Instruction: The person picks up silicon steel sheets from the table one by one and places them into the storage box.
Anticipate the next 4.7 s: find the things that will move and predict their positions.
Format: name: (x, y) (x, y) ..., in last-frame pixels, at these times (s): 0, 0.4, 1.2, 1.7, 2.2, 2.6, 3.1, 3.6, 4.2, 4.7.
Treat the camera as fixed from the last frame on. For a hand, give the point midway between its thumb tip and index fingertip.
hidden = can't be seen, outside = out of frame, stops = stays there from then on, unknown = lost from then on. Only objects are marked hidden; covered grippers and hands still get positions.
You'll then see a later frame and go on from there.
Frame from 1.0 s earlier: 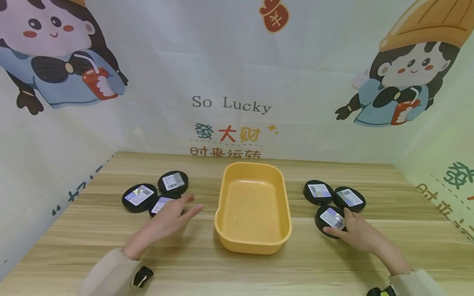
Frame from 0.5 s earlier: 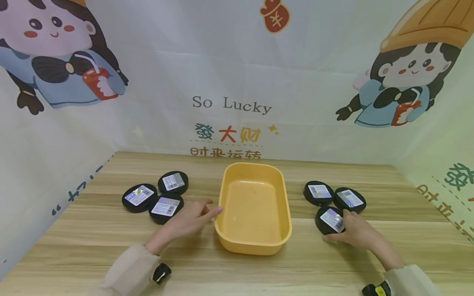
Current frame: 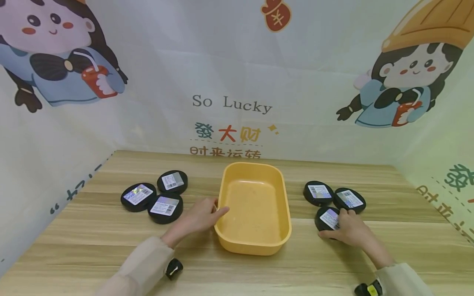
black round disc with label: (330, 220) (330, 220) (324, 214) (308, 199) (289, 189) (272, 186) (261, 185) (253, 188) (253, 192) (254, 194)
right hand: (319, 219) (318, 220) (312, 211) (300, 195) (281, 186) (264, 184) (255, 183) (248, 186) (247, 192) (248, 193)

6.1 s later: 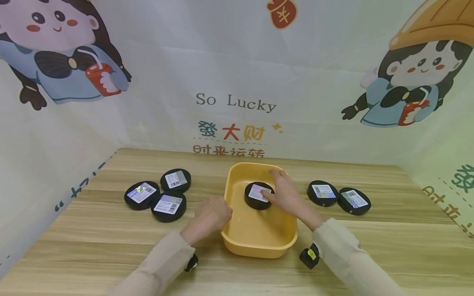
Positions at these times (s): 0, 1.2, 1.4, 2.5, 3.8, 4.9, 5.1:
right hand: (258, 178) (310, 187) (314, 189) (308, 196) (304, 193) stops

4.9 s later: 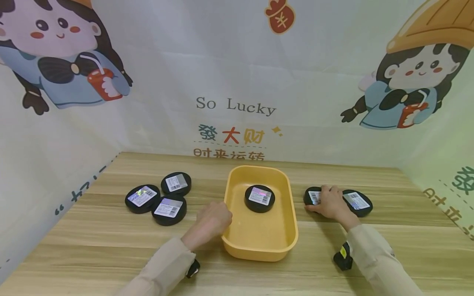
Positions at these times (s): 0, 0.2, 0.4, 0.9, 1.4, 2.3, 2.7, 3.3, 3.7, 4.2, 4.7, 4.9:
black round disc with label: (317, 198) (316, 199) (316, 199) (317, 199) (316, 200) (312, 191) (308, 188) (298, 183) (285, 183) (272, 183) (263, 187) (261, 188)
right hand: (304, 198) (304, 199) (305, 200) (307, 198) (305, 201) (303, 189) (299, 186) (289, 182) (278, 181) (265, 182) (256, 186) (254, 187)

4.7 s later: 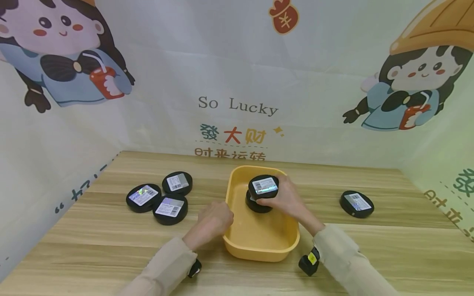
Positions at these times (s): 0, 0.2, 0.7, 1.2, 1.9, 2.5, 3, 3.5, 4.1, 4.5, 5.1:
right hand: (257, 186) (255, 187) (254, 188) (253, 188) (253, 191) (256, 190) (267, 181) (288, 182) (316, 184) (329, 184) (343, 188)

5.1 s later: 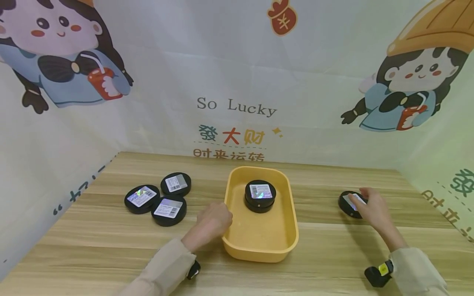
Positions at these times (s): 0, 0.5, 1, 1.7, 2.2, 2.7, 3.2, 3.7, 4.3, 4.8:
black round disc with label: (355, 204) (355, 204) (354, 204) (353, 204) (356, 204) (356, 205) (353, 199) (344, 193) (331, 188) (320, 184)
right hand: (341, 189) (342, 197) (342, 199) (340, 203) (343, 205) (344, 205) (340, 201) (332, 192) (320, 186) (310, 182)

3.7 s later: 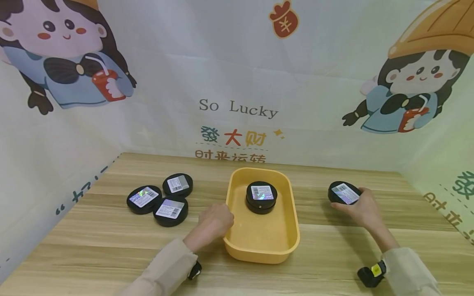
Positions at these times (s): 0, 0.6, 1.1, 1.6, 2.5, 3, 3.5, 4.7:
black round disc with label: (345, 194) (332, 189) (322, 185) (308, 181) (279, 181) (268, 185) (263, 187) (261, 187)
right hand: (333, 193) (322, 188) (312, 184) (299, 181) (272, 181) (262, 183) (257, 186) (258, 187)

